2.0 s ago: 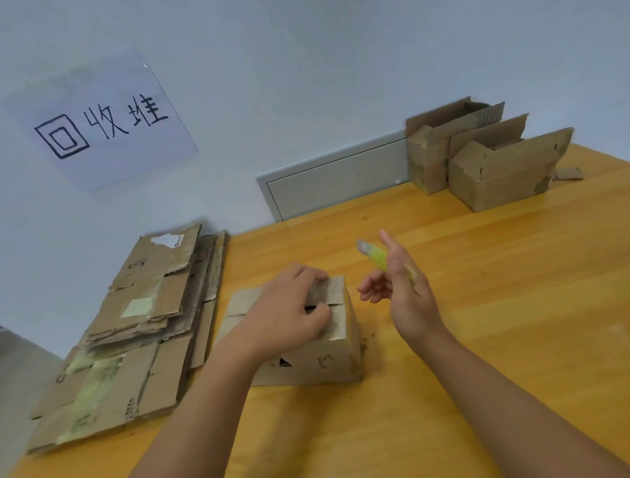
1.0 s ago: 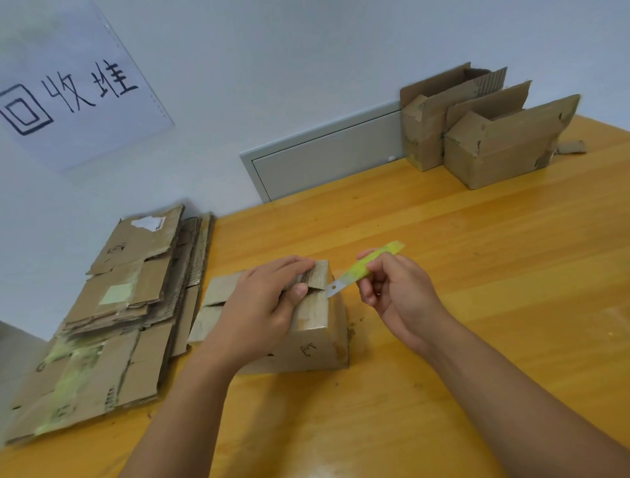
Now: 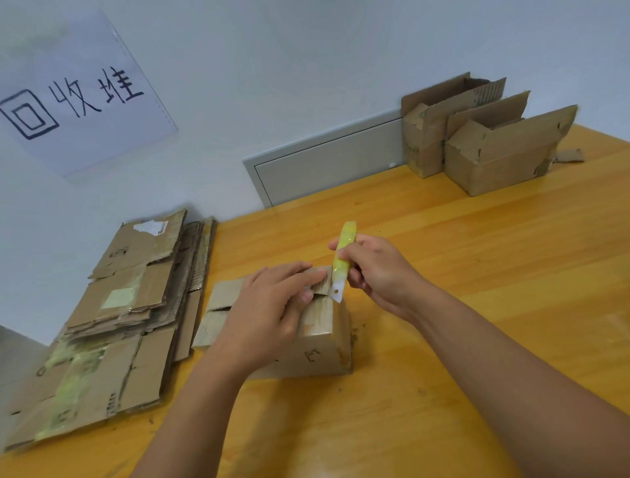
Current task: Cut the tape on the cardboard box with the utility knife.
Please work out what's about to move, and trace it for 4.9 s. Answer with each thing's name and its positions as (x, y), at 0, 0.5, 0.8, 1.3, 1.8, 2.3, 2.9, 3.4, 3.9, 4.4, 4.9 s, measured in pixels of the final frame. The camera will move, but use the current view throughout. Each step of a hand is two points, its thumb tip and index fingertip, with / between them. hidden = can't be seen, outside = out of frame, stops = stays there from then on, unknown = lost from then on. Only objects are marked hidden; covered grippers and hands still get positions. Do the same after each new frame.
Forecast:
small cardboard box with yellow label: (291, 327) (290, 327) (289, 328) (289, 327) (290, 326) (289, 327) (289, 326) (291, 326) (290, 328) (291, 326) (280, 307)
yellow utility knife: (344, 260) (350, 256) (348, 260) (352, 250) (349, 260) (346, 262) (349, 262) (378, 232) (352, 264) (369, 253) (362, 251)
left hand: (305, 289)/(326, 267) (307, 290)/(326, 271) (307, 291)/(326, 273) (308, 287)/(326, 271) (307, 285)/(325, 271) (308, 285)/(325, 270) (307, 286)/(325, 270) (308, 284)/(317, 276) (299, 272)/(313, 273) (303, 284)/(298, 278) (323, 287)/(312, 265)
right hand: (342, 251)/(328, 250) (348, 248)/(338, 246) (344, 253)/(331, 250) (352, 243)/(341, 239) (348, 252)/(335, 248) (346, 255)/(331, 250) (345, 255)/(331, 250) (377, 227)/(371, 222) (350, 258)/(340, 255) (366, 246)/(367, 247) (368, 227)/(370, 263)

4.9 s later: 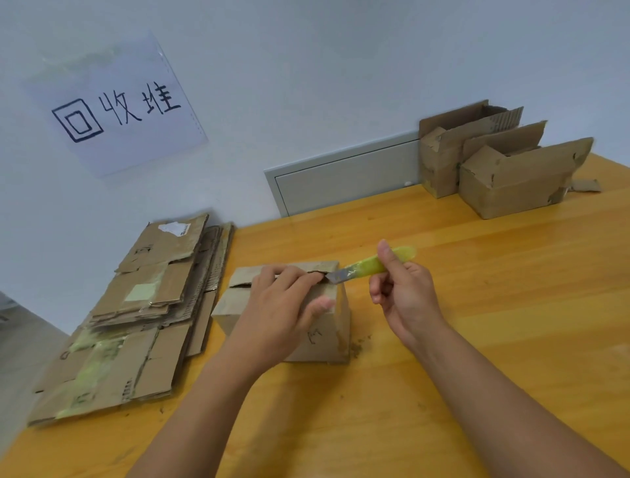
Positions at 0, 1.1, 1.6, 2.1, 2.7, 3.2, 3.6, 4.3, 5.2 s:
small cardboard box with yellow label: (290, 311) (289, 291) (291, 287) (291, 288) (290, 288) (290, 291) (291, 291) (300, 287) (302, 323)
yellow utility knife: (371, 265) (369, 270) (375, 263) (371, 267) (368, 266) (371, 276) (399, 271) (345, 234) (375, 266)
left hand: (332, 295)/(322, 274) (348, 286)/(321, 259) (344, 276)/(326, 246) (340, 276)/(328, 246) (335, 277)/(326, 246) (334, 278)/(325, 248) (335, 276)/(324, 242) (329, 289)/(335, 252) (273, 291)/(301, 268)
right hand: (378, 243)/(377, 277) (371, 270)/(364, 262) (384, 260)/(369, 247) (377, 264)/(365, 255) (377, 264)/(364, 255) (386, 276)/(367, 267) (414, 269)/(396, 258) (347, 229)/(335, 225) (368, 272)/(362, 248)

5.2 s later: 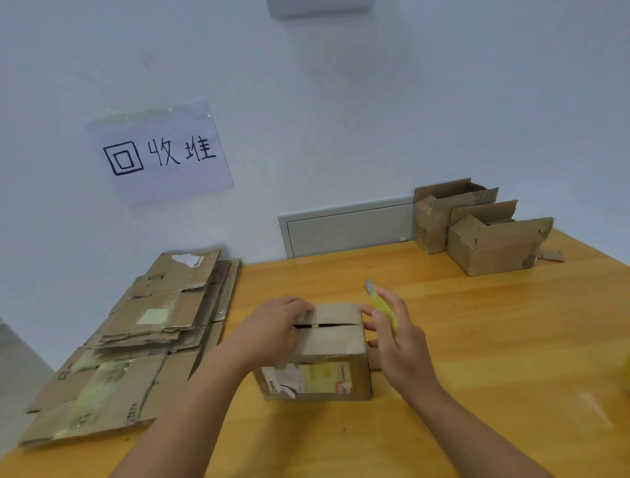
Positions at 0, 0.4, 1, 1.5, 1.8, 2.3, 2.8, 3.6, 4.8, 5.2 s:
yellow utility knife: (382, 306) (386, 319) (398, 320) (393, 329) (389, 325) (372, 301) (388, 293) (396, 332) (407, 379) (376, 299)
left hand: (290, 322)/(315, 303) (326, 323)/(344, 301) (337, 318)/(342, 296) (338, 317)/(352, 307) (340, 317)/(352, 307) (341, 314)/(352, 307) (328, 309)/(328, 305) (358, 366)/(342, 337) (361, 362)/(347, 327) (359, 359)/(348, 323)
right hand: (376, 310)/(371, 289) (381, 325)/(378, 303) (399, 309)/(403, 322) (393, 324)/(387, 324) (393, 320)/(390, 311) (371, 297)/(369, 303) (392, 288)/(387, 294) (396, 333)/(387, 324) (409, 382)/(402, 375) (351, 306)/(359, 291)

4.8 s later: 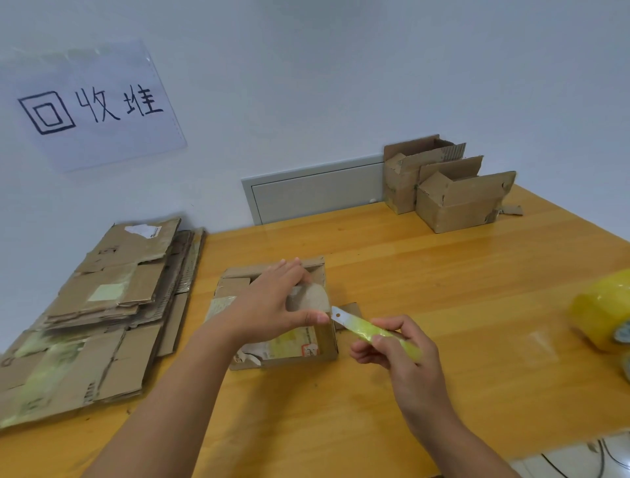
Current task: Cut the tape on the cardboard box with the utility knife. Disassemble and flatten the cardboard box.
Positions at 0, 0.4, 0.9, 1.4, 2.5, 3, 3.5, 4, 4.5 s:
small cardboard box with yellow label: (276, 315) (276, 315) (272, 313) (272, 308) (258, 292) (276, 319) stops
yellow utility knife: (375, 333) (344, 257) (343, 265) hidden (396, 346) stops
left hand: (329, 321)/(315, 288) (327, 318)/(317, 284) (330, 317)/(306, 292) (297, 322)/(297, 312) (239, 301)/(184, 262) (226, 356)/(228, 311) (258, 331)/(254, 341) (277, 327)/(262, 303) (285, 326)/(260, 298)
right hand: (377, 336)/(370, 330) (318, 266)/(326, 251) (316, 269)/(331, 251) (369, 302)/(360, 318) (282, 285)/(315, 239) (345, 284)/(324, 283) (315, 307)/(318, 282) (283, 311)/(288, 285) (296, 302)/(308, 277)

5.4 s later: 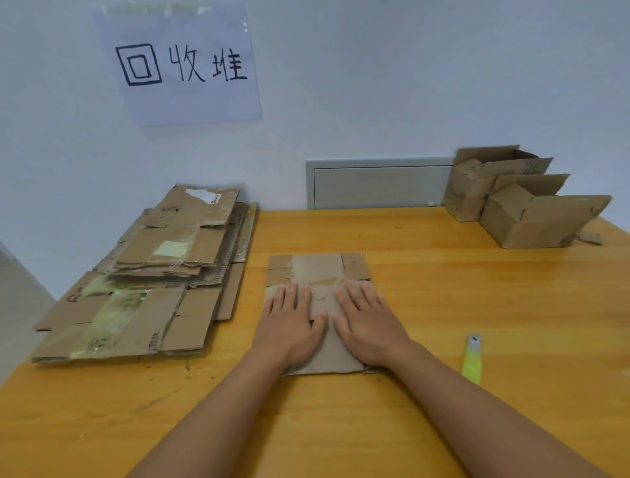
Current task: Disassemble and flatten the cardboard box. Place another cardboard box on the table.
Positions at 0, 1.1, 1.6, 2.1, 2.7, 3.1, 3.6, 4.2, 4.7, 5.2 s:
small cardboard box with yellow label: (321, 312) (321, 299) (283, 246) (219, 208) (209, 234) (210, 237) (205, 230) (172, 214) stops
left hand: (322, 310)/(306, 282) (277, 313)/(274, 266) (216, 276)/(220, 250) (122, 232)/(133, 195) (168, 237)/(161, 229) (185, 250)/(180, 231) (187, 229)/(185, 214) (386, 261)/(376, 244) (498, 237)/(493, 211) (522, 219)/(517, 215)
right hand: (335, 312)/(337, 286) (355, 307)/(367, 298) (304, 281)/(324, 245) (208, 228)/(229, 196) (191, 233)/(202, 207) (193, 237)/(196, 219) (202, 230)/(206, 207) (411, 258)/(409, 233) (490, 272)/(496, 262) (489, 270)/(494, 265)

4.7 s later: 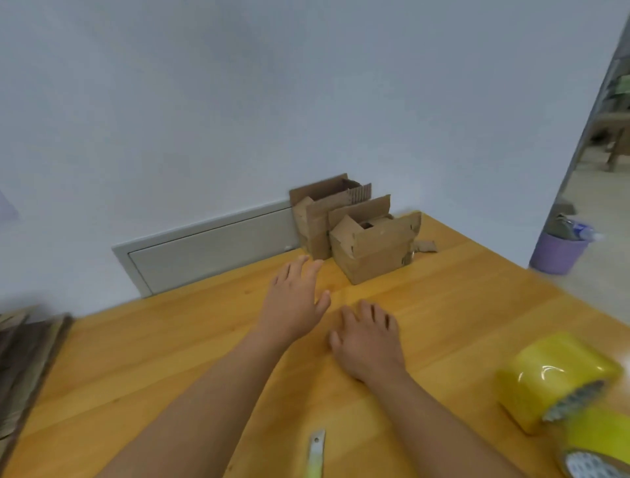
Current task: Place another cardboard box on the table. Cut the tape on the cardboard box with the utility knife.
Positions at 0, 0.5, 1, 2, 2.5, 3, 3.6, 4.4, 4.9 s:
yellow utility knife: (315, 457) (315, 457) (315, 457) (315, 457) (315, 457) (315, 457) (315, 457) (242, 399) (200, 376)
small taped cardboard box with white label: (375, 242) (375, 244) (296, 286) outside outside outside (118, 460) (130, 448) (162, 436)
left hand: (328, 289)/(319, 258) (352, 256)/(349, 251) (261, 298)/(264, 287) outside outside outside outside (106, 473)/(132, 414) (132, 460)/(121, 400)
right hand: (333, 328)/(343, 308) (331, 326)/(342, 311) (323, 320)/(361, 276) outside/(168, 405) outside/(143, 439) (145, 410)/(149, 446) (202, 418)/(226, 429) (221, 457)/(211, 411) (178, 416)/(169, 390)

